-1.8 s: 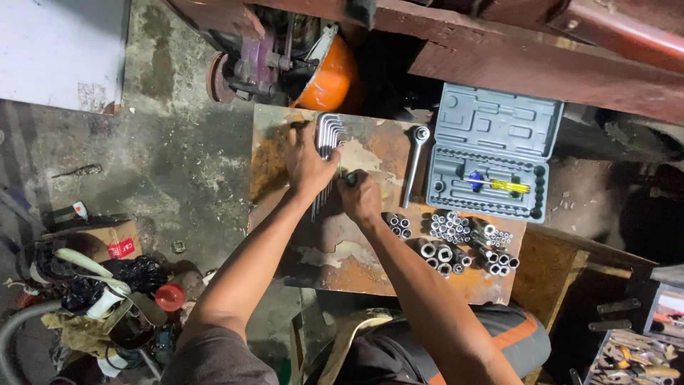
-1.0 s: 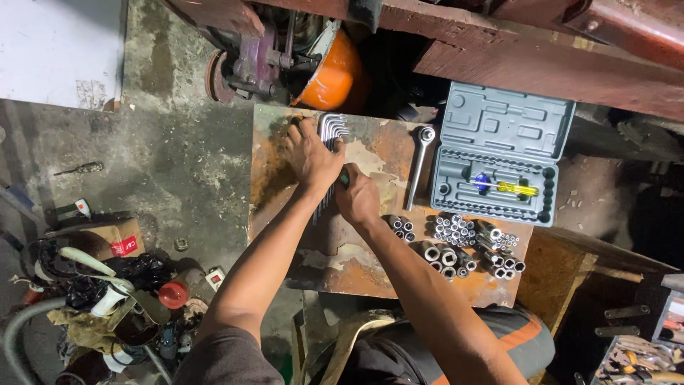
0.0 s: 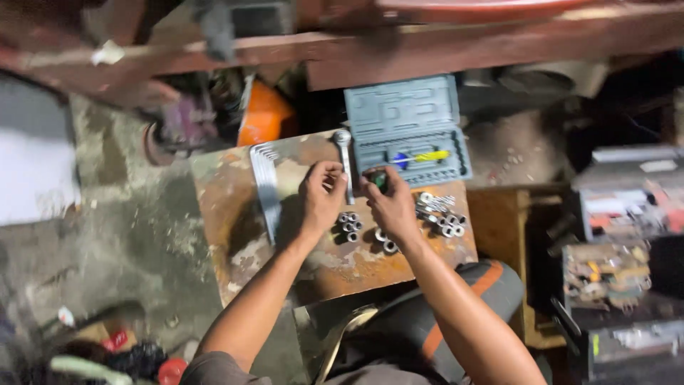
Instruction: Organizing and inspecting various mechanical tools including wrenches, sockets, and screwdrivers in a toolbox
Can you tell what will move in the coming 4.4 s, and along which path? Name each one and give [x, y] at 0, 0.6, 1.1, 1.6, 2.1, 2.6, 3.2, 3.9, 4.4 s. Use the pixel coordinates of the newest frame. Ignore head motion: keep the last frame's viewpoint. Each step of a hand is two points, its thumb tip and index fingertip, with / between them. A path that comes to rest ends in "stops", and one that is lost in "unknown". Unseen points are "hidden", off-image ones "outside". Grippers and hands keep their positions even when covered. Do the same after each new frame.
green-handled screwdriver: [378, 181] [666, 292] [681, 332] hidden hidden hidden hidden hidden hidden
hex key set in blue holder with yellow tag: hidden outside outside [682, 303] outside [660, 293] outside outside outside
left hand: [345, 177]/[341, 169] [607, 274]/[614, 266] [668, 333]/[675, 330] [648, 317]/[657, 308] [660, 305]/[658, 297] [651, 306]/[645, 294] outside [662, 303]/[677, 296] [637, 313]/[662, 306]
right hand: [364, 183]/[366, 178] [647, 280]/[662, 268] [666, 315]/[668, 316] [664, 297]/[681, 300] [668, 289]/outside [670, 293]/[668, 293] [679, 295]/outside outside/[682, 309] outside/[676, 307]

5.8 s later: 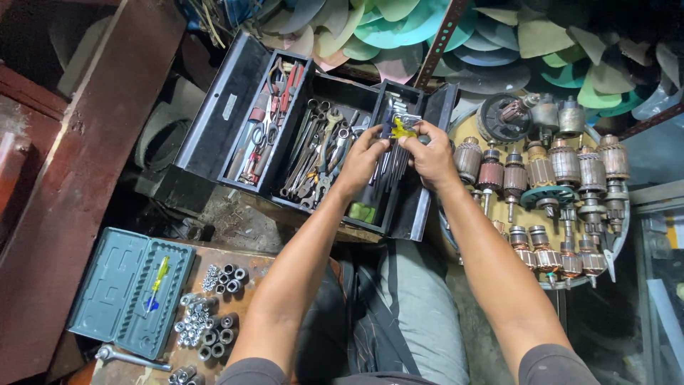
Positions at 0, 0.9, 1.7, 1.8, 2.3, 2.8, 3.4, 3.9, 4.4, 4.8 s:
green-handled screwdriver: [423, 139] [387, 144] [364, 137] [360, 137] hidden hidden hidden hidden hidden hidden
hex key set in blue holder with yellow tag: [391, 137] [358, 152] [343, 153] [342, 153] [338, 171] [332, 184] [339, 189] [339, 187] stops
large long L-shaped hex key: hidden hidden hidden hidden hidden hidden [320, 188] [316, 185] [299, 185] [284, 188]
left hand: [388, 143]/[384, 127] [361, 165]/[348, 163] [335, 161]/[332, 165] [337, 162]/[331, 165] [335, 182]/[329, 185] [311, 179]/[309, 181] [322, 191]/[320, 197] [302, 189]/[303, 195] [270, 190]/[272, 195] [241, 193]/[244, 199]
right hand: [401, 138]/[404, 136] [368, 152]/[368, 139] [350, 145]/[341, 132] [346, 146]/[336, 131] [342, 162]/[329, 146] [325, 204]/[330, 170] [336, 210]/[335, 178] [333, 208]/[335, 176] stops

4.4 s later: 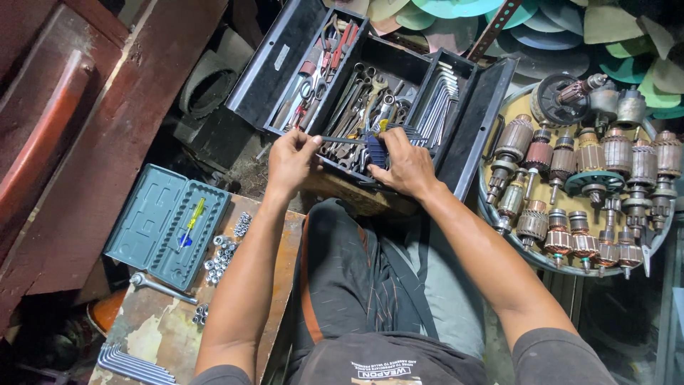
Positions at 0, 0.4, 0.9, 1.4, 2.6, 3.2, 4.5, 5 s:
green-handled screwdriver: hidden hidden hidden hidden [429, 134] [426, 132] hidden [434, 179]
hex key set in blue holder with yellow tag: [378, 150] [378, 148] [377, 150] [383, 143] [384, 130] stops
large long L-shaped hex key: [344, 140] [331, 140] [314, 145] [266, 144] [360, 148] [356, 150] [360, 155] [374, 163]
left hand: [316, 140]/[317, 146] [291, 137]/[292, 144] [270, 145]/[272, 152] [214, 158]/[219, 164] [297, 156]/[300, 164] [295, 156]/[299, 165] [301, 160]/[304, 168] [323, 165]/[327, 170]
right hand: [373, 166]/[380, 137] [373, 166]/[378, 137] [373, 168]/[377, 137] [379, 165]/[385, 130] [428, 150]/[438, 141] [419, 136]/[427, 128] [430, 149]/[437, 145] [434, 165]/[433, 152]

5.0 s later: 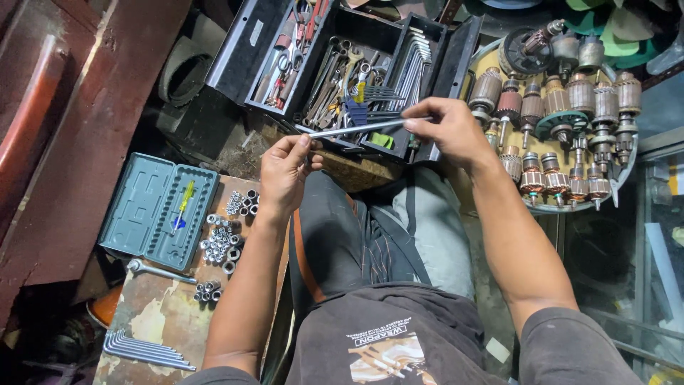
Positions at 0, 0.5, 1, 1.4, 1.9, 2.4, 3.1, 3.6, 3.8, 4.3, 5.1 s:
large long L-shaped hex key: [353, 129] [377, 182] [385, 171] [366, 178] [379, 185] [377, 183] [392, 174] [457, 137] [430, 130] [380, 206] [375, 212]
left hand: [305, 136]/[310, 141] [364, 120]/[357, 116] [394, 185]/[387, 167] [349, 137]/[349, 133] [373, 160]/[370, 156] [385, 177]/[385, 170] [380, 177]/[384, 171] [385, 204]/[397, 190] [358, 178]/[367, 167] [366, 150]/[365, 129] [359, 153]/[363, 135]
right hand: [408, 126]/[407, 115] [390, 222]/[381, 215] [405, 210]/[392, 209] [395, 224]/[378, 234] [389, 188]/[378, 199] [435, 135]/[405, 136] [427, 161]/[415, 149] [554, 91]/[546, 87] [517, 93]/[509, 82] [405, 255]/[398, 247] [408, 292]/[398, 282]

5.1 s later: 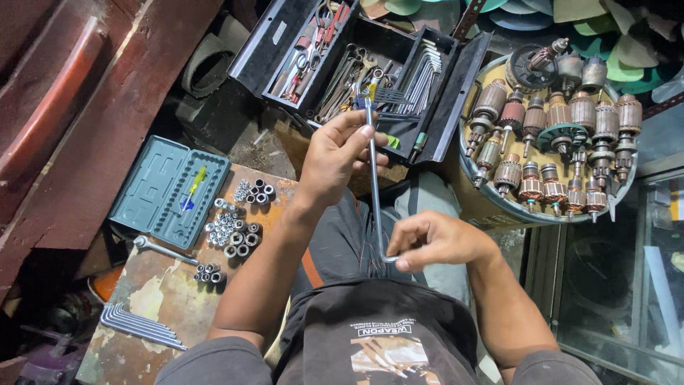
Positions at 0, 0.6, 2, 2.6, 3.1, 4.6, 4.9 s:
large long L-shaped hex key: [376, 187] [383, 202] [377, 199] [375, 139] [451, 123] [175, 266] [162, 289]
left hand: [366, 130]/[370, 116] [386, 146]/[391, 135] [398, 149]/[383, 139] [346, 125]/[334, 134] [402, 171]/[414, 177] [133, 243]/[137, 245] [128, 274]/[127, 271]
right hand: [403, 267]/[394, 257] [400, 122]/[394, 112] [398, 108]/[391, 100] [456, 125]/[439, 127] [454, 118]/[433, 124] [225, 285]/[227, 277] [208, 307]/[209, 296]

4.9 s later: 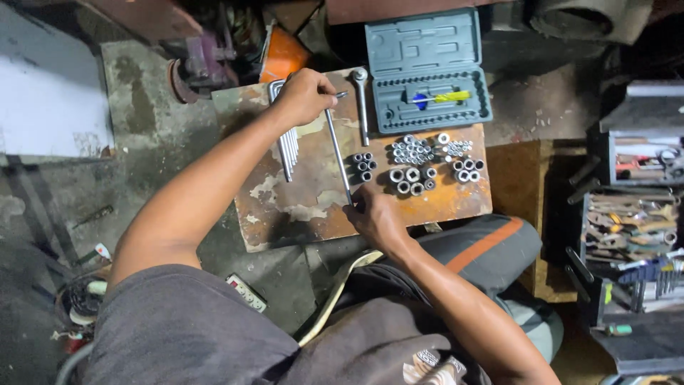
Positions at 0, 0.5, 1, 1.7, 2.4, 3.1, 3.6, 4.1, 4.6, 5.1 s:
large long L-shaped hex key: [338, 150] [307, 140] [308, 155] [301, 158] [311, 170] [306, 167] [305, 165] stops
left hand: [331, 102]/[332, 96] [306, 100]/[308, 99] [312, 121]/[308, 121] [304, 117]/[297, 125] [312, 135]/[307, 133] [309, 132]/[303, 130] [298, 116]/[296, 120] [305, 132]/[300, 129] stops
right hand: [349, 211]/[357, 204] [312, 189]/[320, 182] [310, 199]/[319, 194] [319, 190]/[313, 202] [313, 210]/[322, 197] [310, 206]/[321, 194] [309, 206]/[320, 195] [309, 202]/[319, 192] [307, 202]/[314, 192] [305, 198]/[314, 193]

